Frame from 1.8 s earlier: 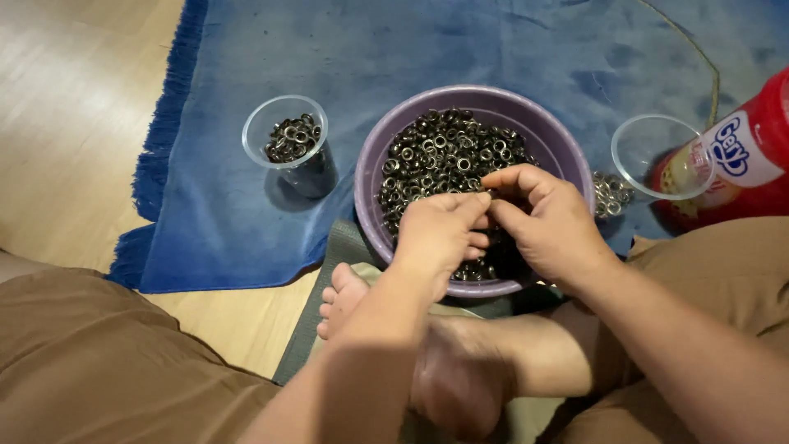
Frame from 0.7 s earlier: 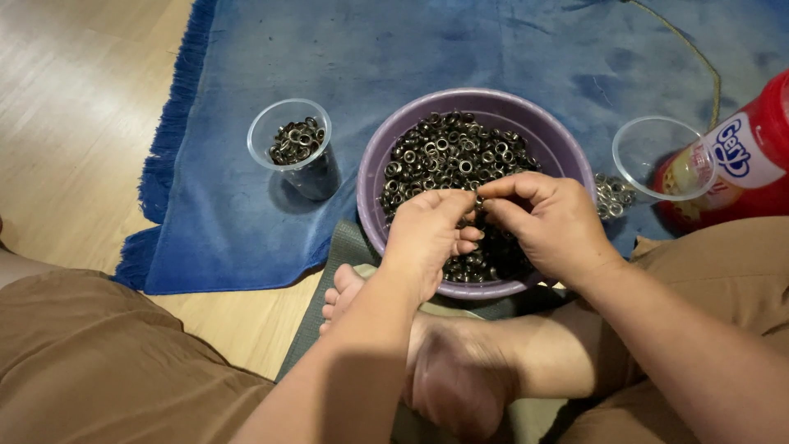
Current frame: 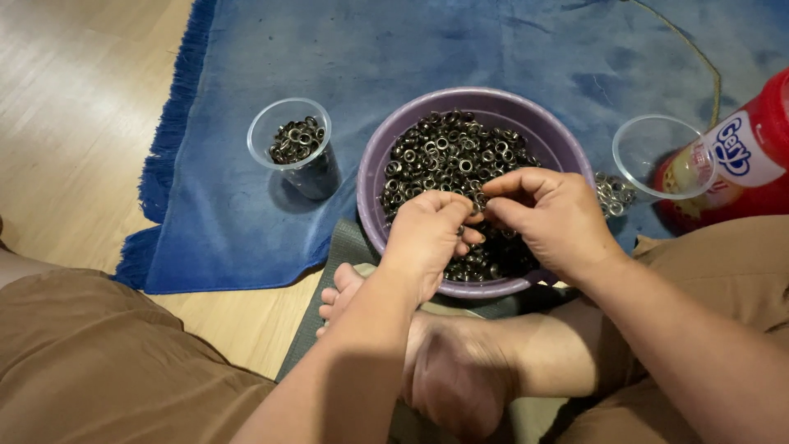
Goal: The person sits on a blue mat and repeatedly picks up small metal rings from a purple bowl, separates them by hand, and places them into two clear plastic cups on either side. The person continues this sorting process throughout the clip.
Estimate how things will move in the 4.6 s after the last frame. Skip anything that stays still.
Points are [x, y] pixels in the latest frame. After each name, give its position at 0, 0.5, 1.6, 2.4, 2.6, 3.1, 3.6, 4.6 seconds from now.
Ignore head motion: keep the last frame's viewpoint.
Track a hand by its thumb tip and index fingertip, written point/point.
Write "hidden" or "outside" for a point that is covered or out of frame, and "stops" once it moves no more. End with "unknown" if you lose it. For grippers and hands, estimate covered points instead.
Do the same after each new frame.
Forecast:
small bunch of dark metal rings: [477, 203] [481, 202] [286, 147] hidden hidden hidden hidden hidden
left hand: [471, 205]/[473, 204] [480, 207]/[480, 202] [252, 148]/[263, 132] [317, 137]/[323, 107] [295, 137]/[298, 112] [492, 212]/[487, 205] [466, 207]/[472, 203] [474, 208]/[475, 215]
right hand: [493, 206]/[482, 187] [489, 205]/[483, 195] [670, 115]/[659, 102] [492, 234]/[490, 204] [474, 238]/[468, 228] [476, 217]/[472, 206] [483, 213]/[474, 197] [482, 217]/[472, 203]

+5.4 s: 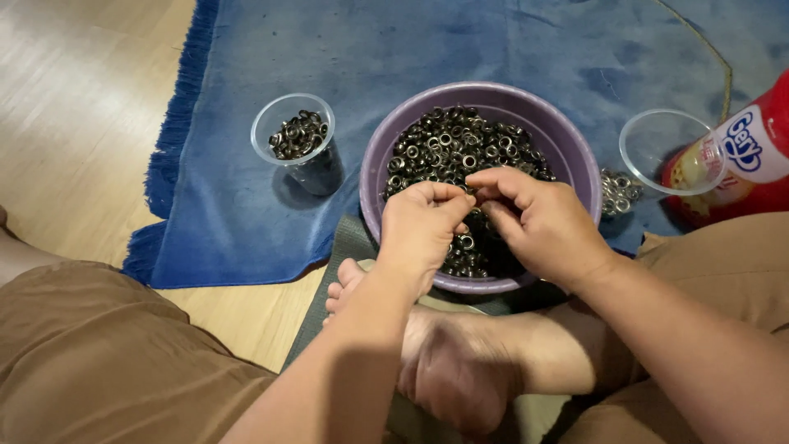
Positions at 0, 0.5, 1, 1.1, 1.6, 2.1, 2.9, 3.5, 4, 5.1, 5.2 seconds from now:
small bunch of dark metal rings: [470, 192] [327, 138] [381, 134] [403, 133] hidden hidden hidden hidden hidden hidden hidden
small bunch of silver metal rings: hidden hidden hidden hidden hidden [493, 193] [486, 186] [486, 185] [542, 155] hidden hidden
left hand: [473, 197]/[465, 197] [313, 103]/[326, 112] [377, 130]/[363, 104] [398, 125]/[385, 111] [298, 116]/[285, 87] [501, 206]/[496, 190] [469, 181]/[472, 181] [488, 186]/[481, 185] [473, 188]/[475, 196] [475, 198]/[480, 197] [480, 199]/[485, 202]
right hand: [487, 206]/[464, 182] [486, 198]/[471, 170] [479, 205]/[469, 184] [480, 204]/[470, 183] [467, 251]/[457, 238] [494, 188]/[489, 175] [484, 185]/[490, 165] [483, 197]/[478, 165] [541, 149]/[553, 135] [648, 107]/[657, 95] [562, 151]/[560, 136]

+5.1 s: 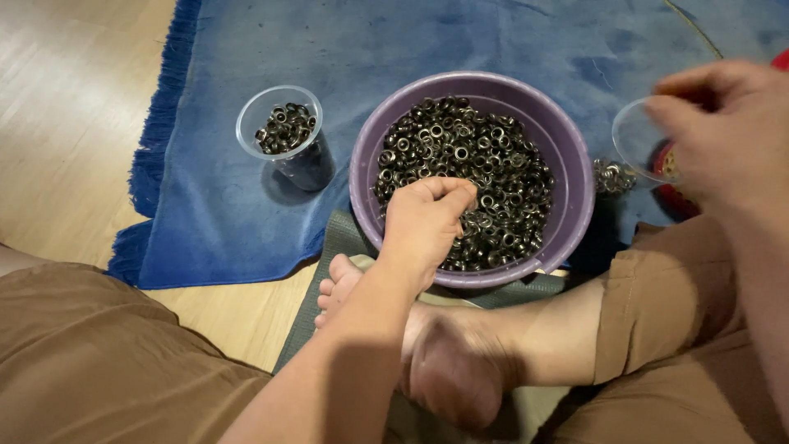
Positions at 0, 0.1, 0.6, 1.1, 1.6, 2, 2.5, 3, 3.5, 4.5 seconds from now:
left hand: [472, 190]/[477, 190] [476, 192]/[482, 194] [477, 189]/[474, 190] [492, 196]/[498, 187] [468, 186]/[471, 189] [467, 191]/[471, 193] [463, 188]/[469, 189] [445, 197]/[451, 191] [379, 148]/[375, 139] [480, 179]/[481, 176]
right hand: [646, 96]/[654, 83] [559, 141]/[557, 126] [477, 198]/[466, 185] [492, 162]/[470, 192] [518, 167]/[514, 152] [663, 114]/[650, 108] [669, 123]/[651, 115] [655, 124]/[647, 115] [529, 180]/[507, 174] [485, 195]/[479, 190]

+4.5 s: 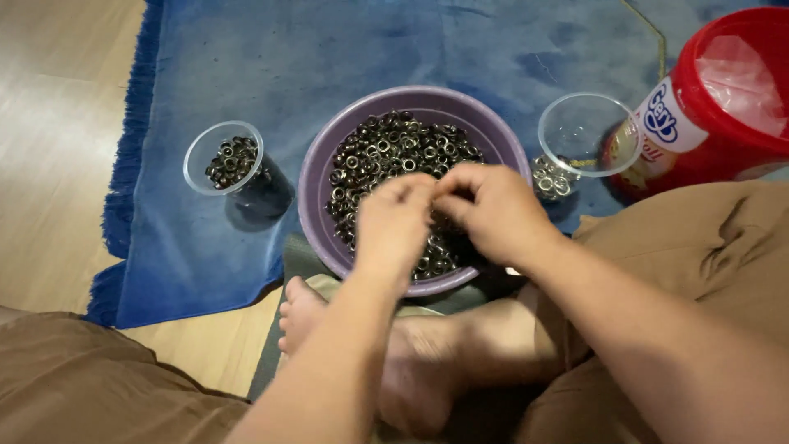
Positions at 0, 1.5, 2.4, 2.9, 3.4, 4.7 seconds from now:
small bunch of dark metal rings: hidden [444, 198] [443, 200] hidden hidden [274, 183]
left hand: [429, 185]/[432, 182] [448, 195]/[448, 201] [445, 199]/[447, 196] [260, 151]/[276, 155] [394, 186]/[394, 169] [248, 155]/[259, 156]
right hand: [438, 201]/[432, 196] [455, 209]/[431, 162] [453, 206]/[439, 168] [444, 204]/[431, 169] [429, 209]/[419, 188] [436, 212]/[430, 206]

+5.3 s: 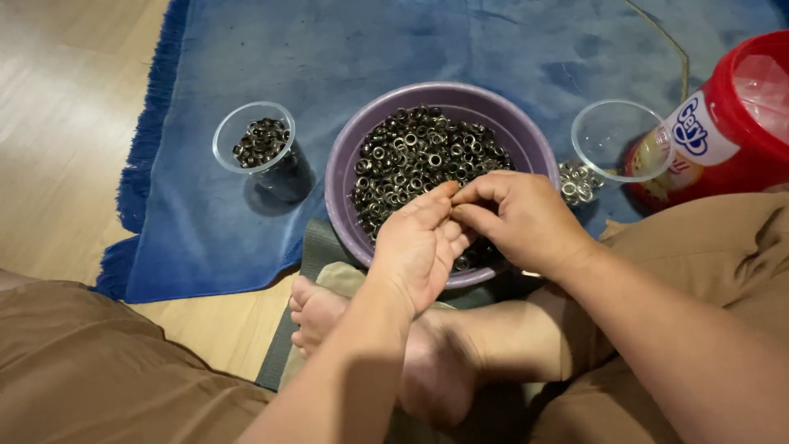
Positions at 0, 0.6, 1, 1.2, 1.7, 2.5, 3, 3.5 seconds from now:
left hand: [449, 199]/[453, 183] [450, 201]/[454, 189] [459, 194]/[462, 193] [358, 157]/[370, 156] [279, 140]/[277, 127] [454, 190]/[456, 199] [441, 187]/[448, 186] [437, 182]/[452, 178]
right hand: [456, 210]/[450, 207] [458, 200]/[447, 193] [472, 191]/[451, 180] [461, 200]/[447, 179] [425, 259]/[423, 237] [471, 200]/[442, 178] [452, 199]/[444, 186] [465, 189]/[450, 186]

